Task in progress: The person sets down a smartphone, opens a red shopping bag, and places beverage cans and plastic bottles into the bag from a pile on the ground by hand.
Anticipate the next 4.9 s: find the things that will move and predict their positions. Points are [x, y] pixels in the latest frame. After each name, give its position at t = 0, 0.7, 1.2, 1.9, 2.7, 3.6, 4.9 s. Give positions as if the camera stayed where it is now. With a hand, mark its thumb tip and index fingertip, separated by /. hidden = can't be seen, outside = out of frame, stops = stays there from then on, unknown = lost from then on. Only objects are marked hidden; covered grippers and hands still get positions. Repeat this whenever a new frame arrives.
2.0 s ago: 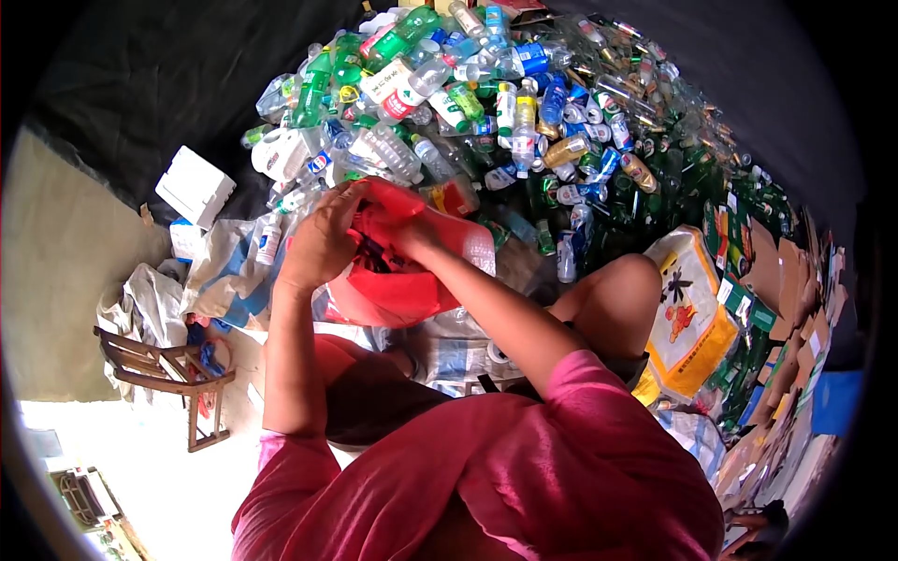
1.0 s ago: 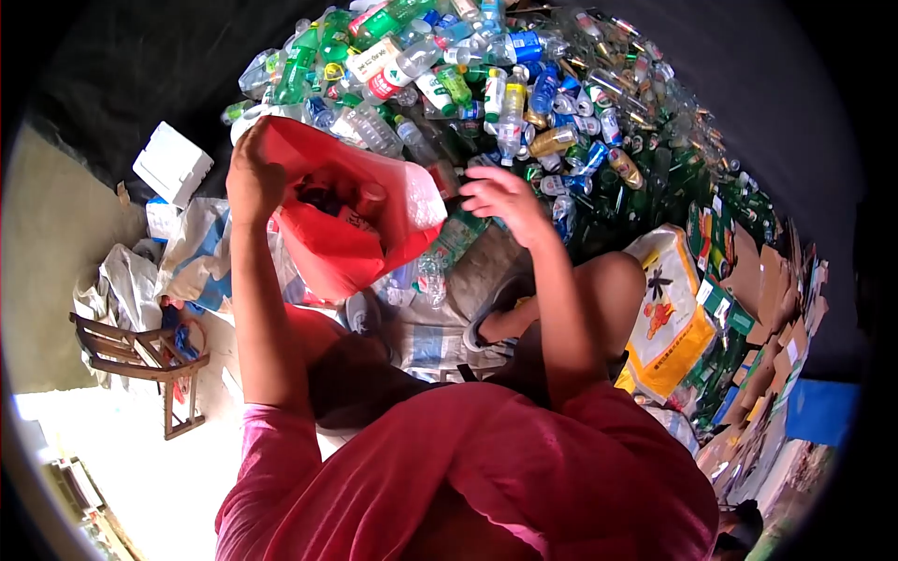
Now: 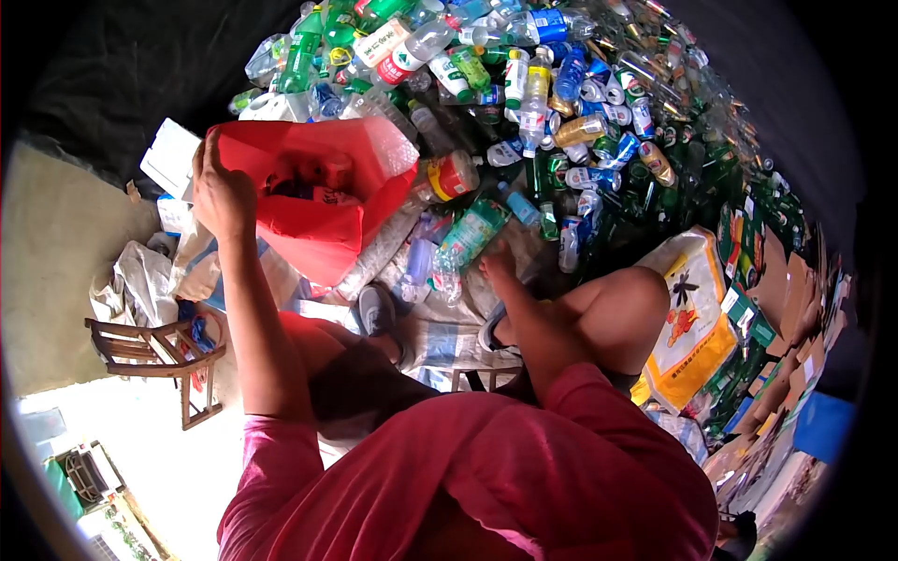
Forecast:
red shopping bag: [317, 194] [341, 188] [350, 182] [362, 155] [363, 214] [424, 243] [401, 247]
teal-labelled plastic bottle: [469, 237] [463, 254] [467, 271] stops
crushed green cans: hidden [479, 214] [479, 214] [461, 218] [510, 169] [434, 193] hidden
left hand: [222, 172]/[215, 128] [258, 163]/[257, 113] [273, 164]/[274, 119] [287, 171]/[298, 125] [330, 181]/[329, 129] [391, 179]/[385, 121] [352, 212]/[358, 149]
right hand: [480, 257]/[485, 246] [493, 241]/[503, 228] [499, 226]/[505, 219] [473, 225]/[467, 205] [515, 187]/[532, 168] [434, 211]/[442, 181] [374, 242]/[355, 218]

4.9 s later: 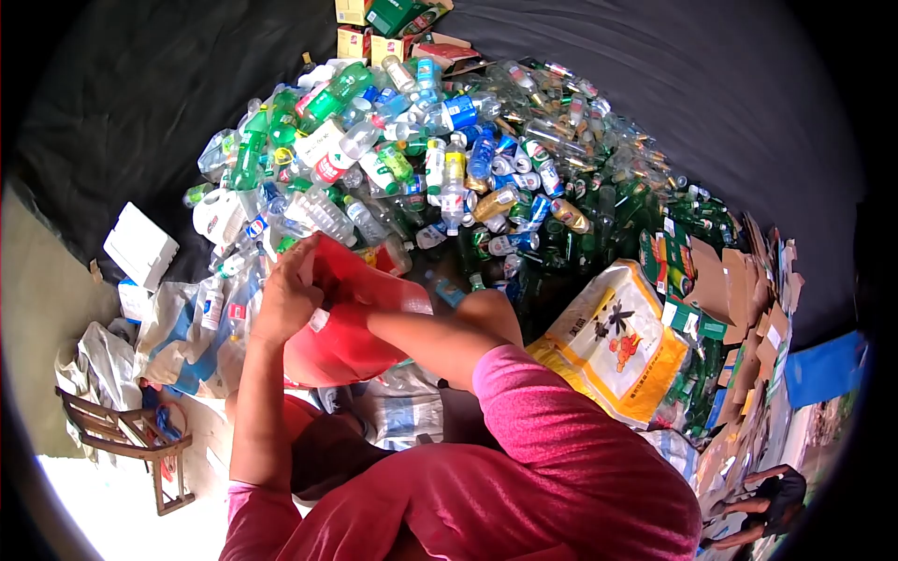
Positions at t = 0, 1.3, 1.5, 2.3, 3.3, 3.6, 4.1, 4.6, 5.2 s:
red shopping bag: [351, 316] [287, 287] [282, 286] [339, 269] [337, 259] [350, 267] [361, 271] stops
left hand: [309, 290]/[311, 239] [201, 260]/[186, 223] [187, 256]/[172, 220] [311, 229]/[308, 192] [327, 233]/[312, 195] [321, 237]/[316, 202] [324, 238]/[327, 206] [329, 240]/[336, 207] [341, 238]/[338, 206]
right hand: [326, 322]/[308, 302] [459, 232]/[460, 218] [480, 224]/[479, 215] [501, 213]/[499, 209] [527, 196]/[528, 190] [526, 200]/[527, 193] [505, 220]/[506, 215] [495, 228]/[496, 221] [495, 232]/[494, 223]

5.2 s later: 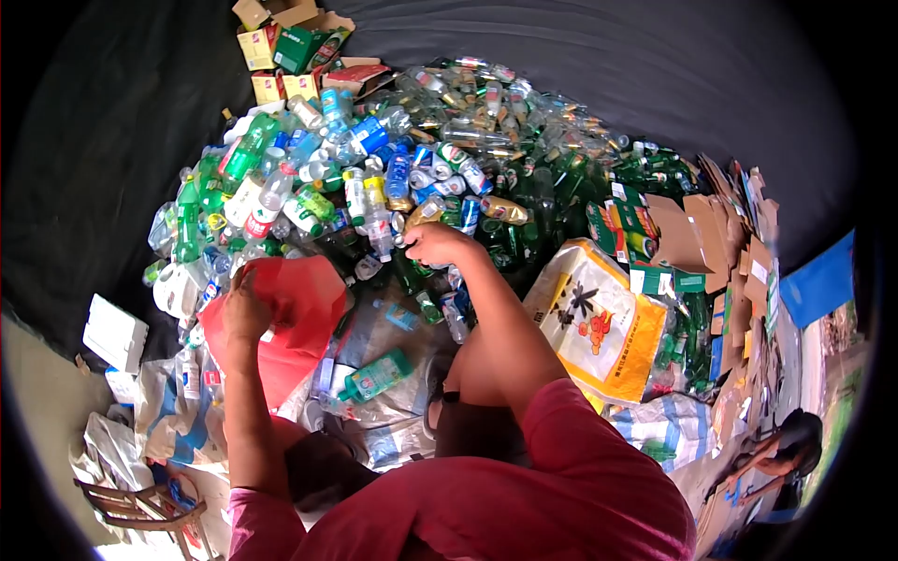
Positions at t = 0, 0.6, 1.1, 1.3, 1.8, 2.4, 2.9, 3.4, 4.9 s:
red shopping bag: [283, 320] [268, 313] [251, 286] [254, 283] [255, 290] [270, 315] [261, 301] [252, 317] [250, 344]
gold beverage can: [425, 213] [425, 213] [425, 213] [425, 213] [419, 244] [409, 270] [409, 270] [422, 267] hidden
left hand: [260, 300]/[252, 269] [261, 301]/[250, 272] [252, 293]/[246, 267] [256, 295]/[246, 265] [247, 292]/[246, 270] [256, 297]/[246, 269] [254, 302]/[244, 273] [251, 312]/[244, 275] [240, 330]/[242, 299]
right hand: [408, 255]/[408, 245] [417, 217]/[423, 208] [411, 191]/[416, 162] [407, 197]/[409, 167] [425, 224]/[423, 213] [463, 261]/[469, 260] [396, 262]/[409, 233] [406, 261]/[413, 235] [256, 333]/[254, 326]

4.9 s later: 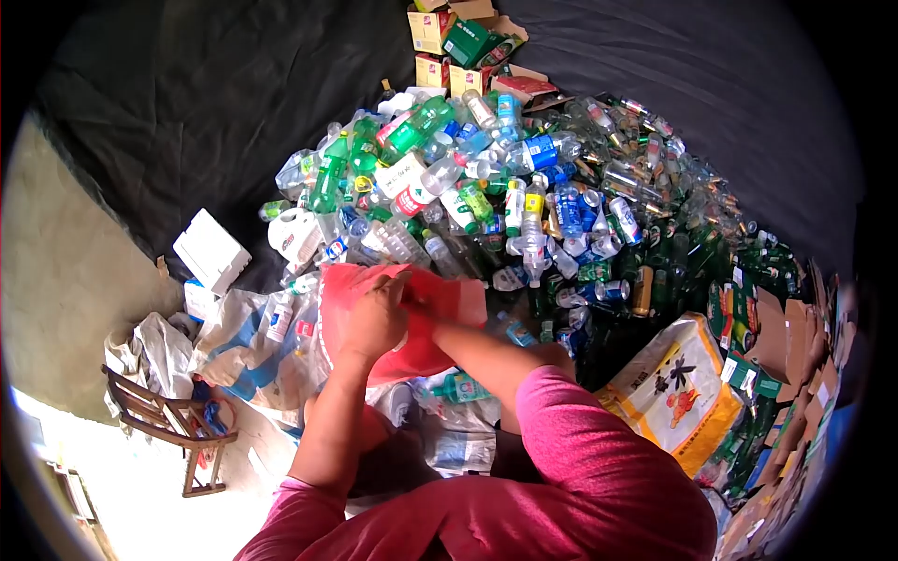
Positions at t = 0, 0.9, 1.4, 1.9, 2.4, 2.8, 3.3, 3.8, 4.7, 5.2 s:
red shopping bag: [404, 323] [402, 328] [423, 320] [439, 317] [436, 319] [433, 315] [438, 312] [432, 292] [414, 335] [407, 327]
blue and white beverage can: [600, 292] [600, 292] [600, 292] [600, 292] [600, 292] [600, 292] [600, 292] [575, 290] [459, 297] hidden
left hand: [398, 306]/[411, 276] [412, 305]/[402, 261] [410, 287]/[414, 259] [417, 276]/[416, 254] [409, 274]/[411, 254] [401, 270]/[406, 252] [418, 275]/[419, 258] [414, 273]/[418, 259] [390, 308]/[398, 279] [378, 315]/[399, 288]
right hand: [388, 308]/[385, 299] [485, 308]/[483, 297] [624, 267]/[626, 264] [617, 265]/[619, 262] [608, 268]/[608, 269] [605, 272]/[605, 273] [606, 278]/[610, 272] [589, 297]/[598, 279] [462, 293]/[472, 294] [397, 279]/[390, 282]

